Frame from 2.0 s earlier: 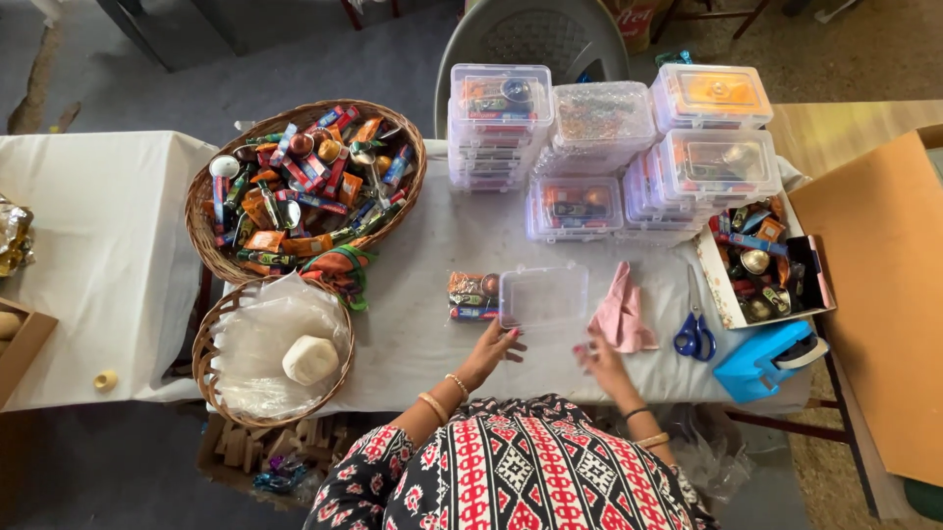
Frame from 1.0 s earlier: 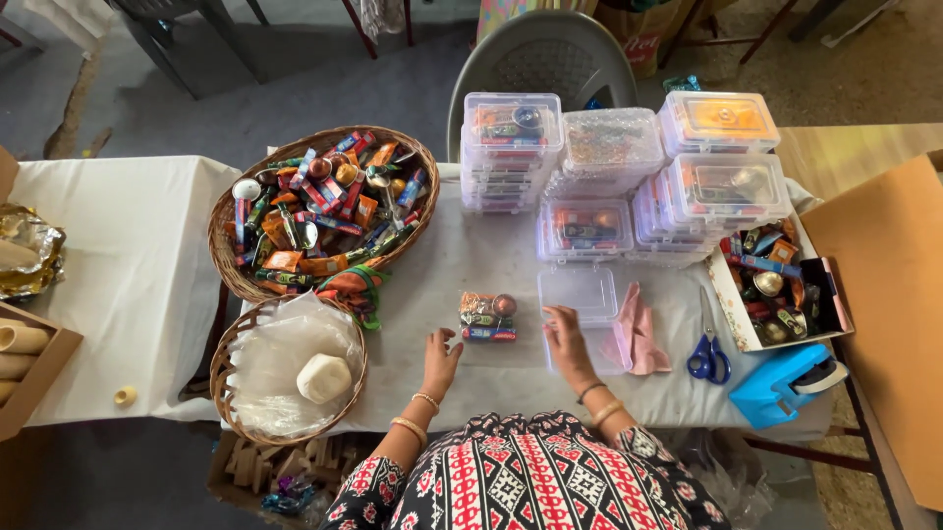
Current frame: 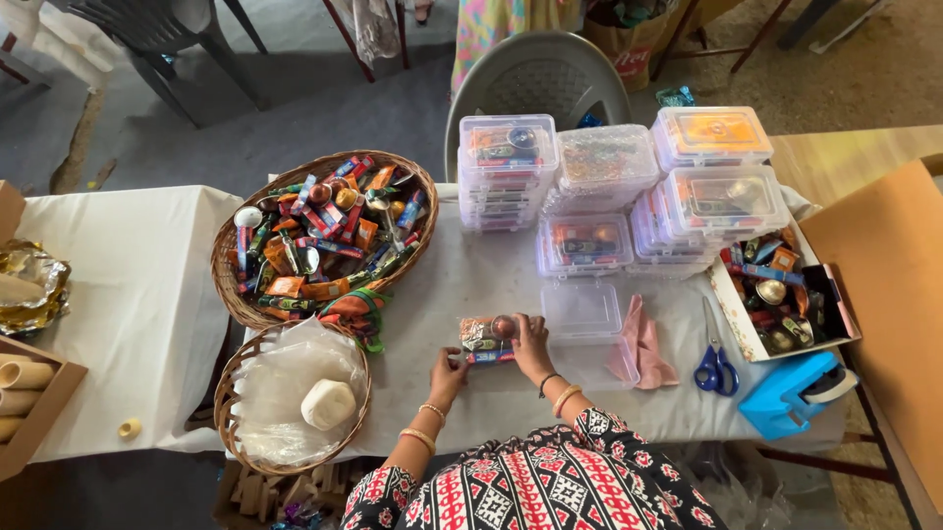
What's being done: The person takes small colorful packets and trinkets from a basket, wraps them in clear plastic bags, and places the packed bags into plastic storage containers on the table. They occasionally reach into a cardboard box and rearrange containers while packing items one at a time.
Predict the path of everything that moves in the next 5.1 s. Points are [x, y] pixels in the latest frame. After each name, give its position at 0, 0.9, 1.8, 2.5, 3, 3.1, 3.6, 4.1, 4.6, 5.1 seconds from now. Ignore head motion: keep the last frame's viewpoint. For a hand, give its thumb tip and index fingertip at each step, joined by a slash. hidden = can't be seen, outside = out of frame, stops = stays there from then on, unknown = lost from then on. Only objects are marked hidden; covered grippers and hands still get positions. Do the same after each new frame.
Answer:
clear plastic box with hinged lid: [589, 337] [589, 337] [589, 337] [589, 337] [589, 337] [589, 337] [589, 337] [568, 302] stops
clear bag packed with packets and a copper trinket: [489, 339] [568, 335] [537, 349] [546, 356] [542, 361] [542, 359] [542, 355] [545, 349] [536, 352] [533, 353]
left hand: [471, 360]/[461, 351] [537, 361]/[534, 339] [516, 377]/[521, 356] [533, 372]/[541, 337] [531, 376]/[542, 334] [531, 375]/[539, 334] [528, 369]/[532, 340] [529, 370]/[529, 337] [524, 370]/[532, 346] [519, 381]/[524, 356]
right hand: [513, 338]/[516, 311] [595, 336]/[597, 313] [565, 349]/[556, 331] [564, 371]/[554, 331] [559, 366]/[547, 334] [556, 361]/[547, 337] [572, 362]/[558, 337] [584, 350]/[573, 326] [572, 311]/[570, 297] [561, 327]/[556, 307]

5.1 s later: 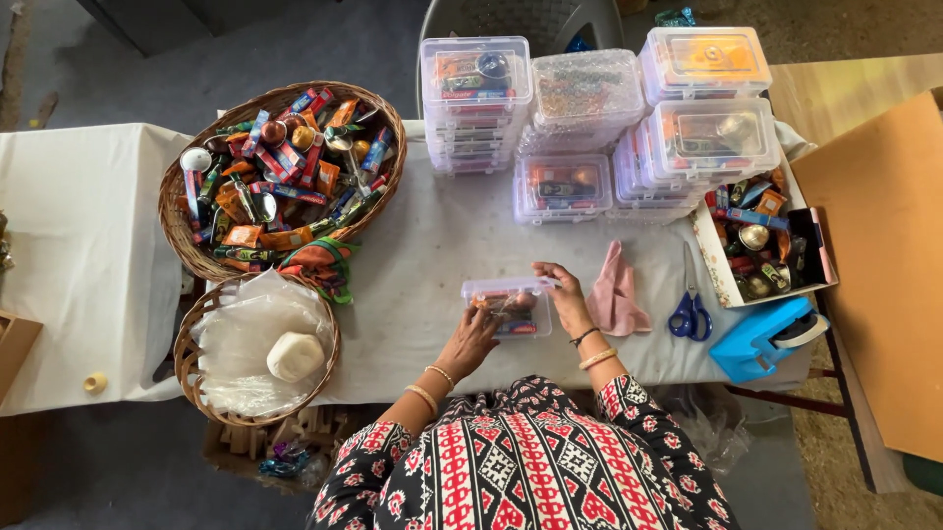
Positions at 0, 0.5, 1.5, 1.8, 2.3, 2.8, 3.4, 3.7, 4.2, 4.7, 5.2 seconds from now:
clear plastic box with hinged lid: [508, 308] [510, 308] [512, 314] [512, 315] [512, 316] [523, 314] [509, 315] [511, 324] [514, 360] [514, 336] [533, 216]
clear bag packed with packets and a copper trinket: [510, 314] [515, 317] [515, 317] [515, 317] [515, 317] [515, 317] [508, 318] [509, 327] [513, 364] [514, 338] [534, 218]
pink cloth: [616, 297] [616, 297] [616, 297] [616, 297] [621, 296] [490, 296] [547, 282] [557, 306] [505, 326] [553, 367] [561, 359]
left hand: [497, 341]/[502, 316] [479, 336]/[473, 317] [484, 338]/[470, 300] [483, 338]/[470, 300] [482, 338]/[470, 302] [482, 335]/[471, 300] [485, 336]/[471, 298] [484, 333]/[476, 298] [479, 365]/[491, 332] [474, 338]/[476, 314] [492, 237]/[481, 218]
right hand: [541, 285]/[536, 265] [557, 325]/[541, 308] [538, 346]/[545, 319] [538, 344]/[544, 321] [595, 321]/[599, 301] [475, 343]/[469, 320] [544, 302]/[556, 279] [565, 303]/[566, 298] [518, 326]/[503, 332] [547, 350]/[534, 343] [571, 354]/[566, 352]

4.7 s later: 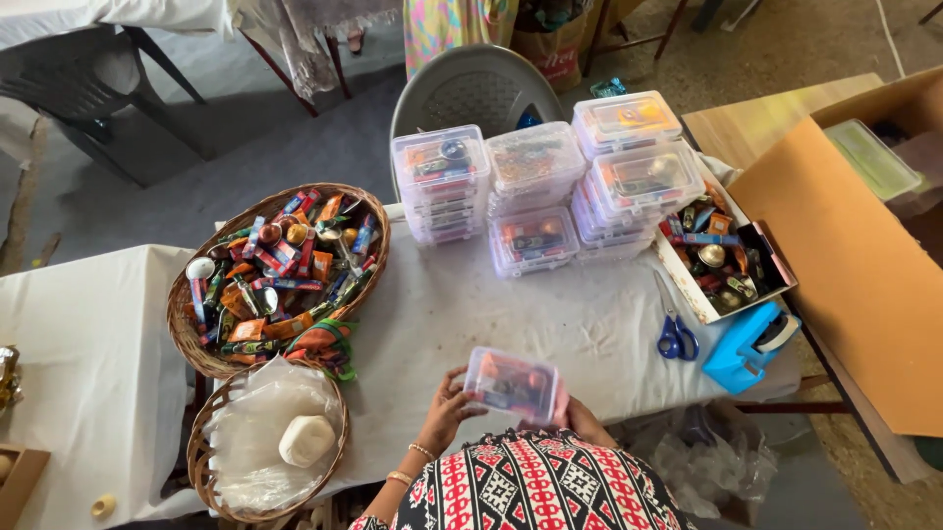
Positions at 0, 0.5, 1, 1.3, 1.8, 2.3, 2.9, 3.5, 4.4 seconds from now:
clear plastic box with hinged lid: [511, 384] [508, 269] [518, 243] [522, 246] [526, 238] stops
clear bag packed with packets and a copper trinket: [511, 386] [510, 270] [519, 244] [523, 247] [526, 239] stops
pink cloth: [557, 411] [564, 403] [563, 399] [567, 401] [583, 343] [574, 342] [589, 335] [577, 358] [575, 359]
small orange packet: [248, 330] [248, 330] [248, 330] [248, 330] [248, 330] [248, 330] [248, 330] [248, 330] [220, 312]
left hand: [474, 393]/[472, 370] [475, 294]/[462, 279] [494, 256]/[480, 252] [494, 260]/[482, 260] [492, 265]/[486, 262] [471, 401]/[466, 372] [409, 486]/[414, 445] [355, 410]/[356, 401] [255, 331]/[237, 327]
right hand: [548, 395]/[535, 391] [574, 396]/[568, 395] [570, 398]/[562, 396] [571, 399]/[564, 396] [580, 364]/[594, 330] [573, 383]/[579, 350] [581, 371]/[589, 341] [566, 403]/[571, 372] [561, 407]/[567, 375]

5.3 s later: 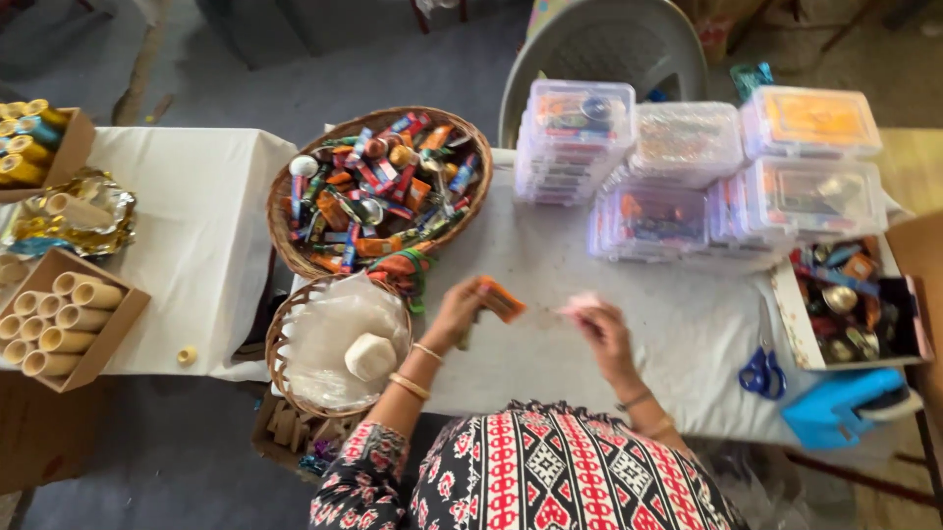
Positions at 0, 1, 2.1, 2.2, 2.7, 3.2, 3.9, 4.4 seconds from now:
pink cloth: [581, 306] [594, 386] [566, 389] [573, 387] [588, 382] [617, 376] [650, 330] [625, 361]
small orange packet: [501, 300] [589, 326] [595, 280] [595, 280] [595, 280] [595, 280] [594, 286] [563, 293]
small dark green packet: [467, 330] [527, 365] [567, 358] [572, 358] [575, 357] [551, 317] [548, 301] [548, 301]
left hand: [487, 286]/[495, 290] [535, 341]/[542, 325] [566, 344]/[572, 332] [564, 349]/[569, 339] [554, 350]/[555, 340] [546, 293]/[539, 291] [505, 397]/[510, 364] [481, 380]/[481, 367]
right hand: [578, 323]/[577, 309] [587, 340]/[586, 340] [575, 350]/[562, 368] [587, 346]/[568, 368] [595, 338]/[583, 360] [620, 349]/[624, 353] [594, 309]/[605, 282] [596, 366]/[605, 351]

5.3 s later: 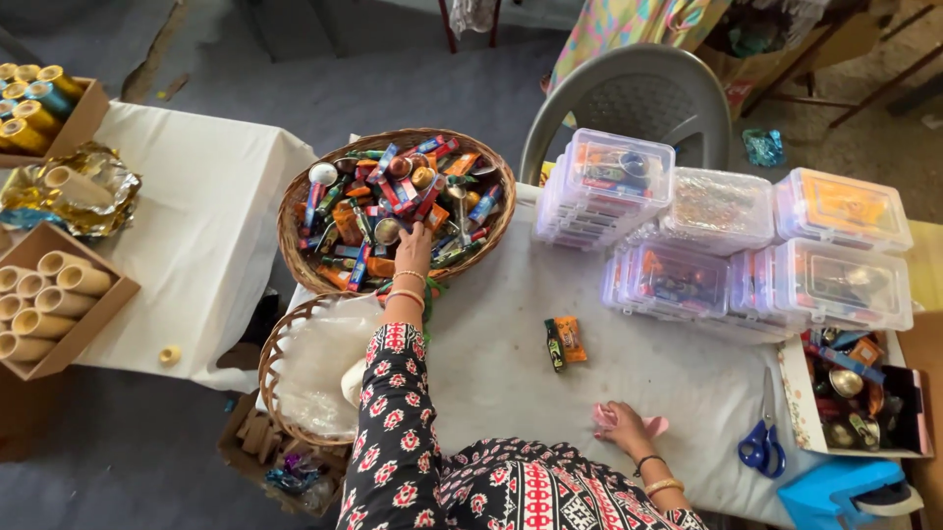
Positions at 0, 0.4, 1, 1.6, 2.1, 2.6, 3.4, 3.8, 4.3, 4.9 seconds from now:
pink cloth: [619, 423] [621, 412] [562, 373] [600, 418] [646, 404] [640, 403] [637, 398] [636, 395] [638, 400] [630, 397]
miniature red and blue toothpaste box: hidden hidden [545, 358] [531, 359] [534, 336] stops
small round gold trinket: hidden hidden hidden hidden hidden hidden [453, 203] [450, 198] [464, 210] [533, 360]
left hand: [422, 242]/[425, 235] [454, 241]/[451, 229] [546, 352]/[543, 346] [518, 331]/[517, 329] [525, 328]/[518, 303] [466, 237]/[463, 221] [443, 223]/[428, 209] [454, 223]/[455, 190] [468, 220]/[466, 198] [535, 364]/[534, 338]
right hand: [595, 435]/[604, 406] [597, 427]/[605, 401] [578, 370]/[568, 360] [604, 415]/[606, 407] [644, 407]/[657, 391] [641, 408]/[655, 390] [637, 405]/[652, 385] [637, 401]/[651, 381] [639, 406]/[652, 387] [642, 389]/[642, 383]

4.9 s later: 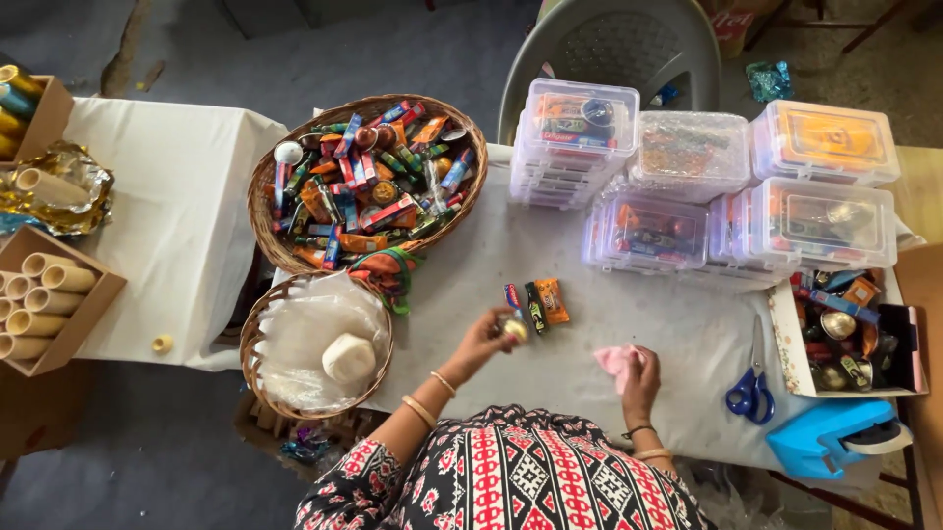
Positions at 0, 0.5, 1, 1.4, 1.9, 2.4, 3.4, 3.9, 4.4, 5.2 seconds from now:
pink cloth: [616, 362] [537, 358] [552, 372] [622, 396] [612, 395] [619, 392] [614, 383] [615, 383] [615, 383] [600, 387]
small round gold trinket: [514, 331] [527, 361] [543, 370] [556, 320] [584, 311] [585, 303] stops
left hand: [514, 335]/[514, 309] [539, 374]/[534, 340] [542, 372]/[544, 352] [562, 330]/[555, 305] [580, 322]/[589, 297] [456, 436]/[474, 409] [313, 365]/[283, 345] [314, 361]/[273, 345] [301, 357]/[261, 354] [301, 363]/[292, 350]
right hand: [627, 353]/[628, 347] [541, 375]/[537, 355] [561, 400]/[555, 375] [624, 408]/[627, 388] [615, 411]/[623, 388] [616, 408]/[624, 385] [614, 395]/[621, 377] [618, 398]/[623, 380] [613, 396]/[621, 380] [598, 397]/[600, 384]

